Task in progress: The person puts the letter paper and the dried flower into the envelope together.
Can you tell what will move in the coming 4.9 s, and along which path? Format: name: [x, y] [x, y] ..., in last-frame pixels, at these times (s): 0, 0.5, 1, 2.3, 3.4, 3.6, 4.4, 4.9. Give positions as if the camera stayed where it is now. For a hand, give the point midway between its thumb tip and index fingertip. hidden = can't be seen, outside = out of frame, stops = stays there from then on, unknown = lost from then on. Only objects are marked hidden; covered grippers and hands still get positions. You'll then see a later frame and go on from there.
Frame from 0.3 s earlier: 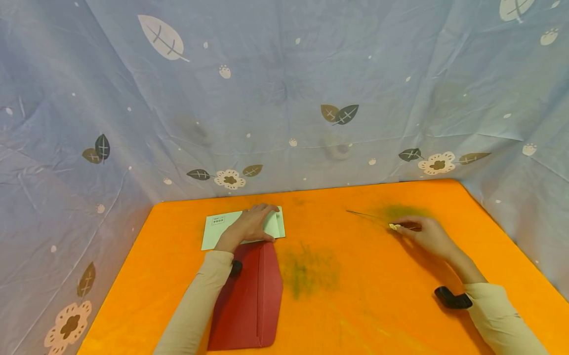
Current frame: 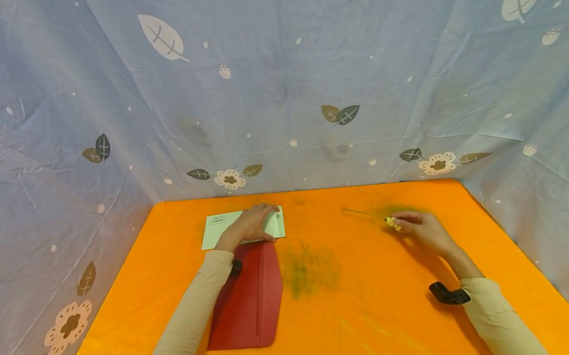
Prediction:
dried flower with yellow blossoms and thin stem: [389, 222] [362, 221] [333, 218] [323, 211] [290, 216] [290, 217] [289, 229] [285, 226]
right hand: [397, 219] [369, 218] [338, 214] [326, 206] [293, 210] [296, 207] [294, 227] [288, 224]

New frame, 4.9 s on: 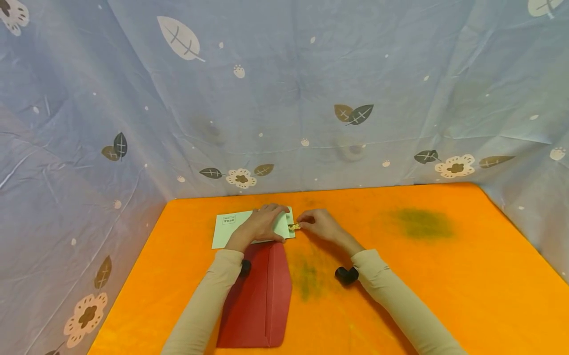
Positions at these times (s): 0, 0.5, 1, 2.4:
dried flower with yellow blossoms and thin stem: [295, 227] [295, 229] [292, 216] [289, 210]
right hand: [299, 224] [295, 232] [298, 218] [291, 210]

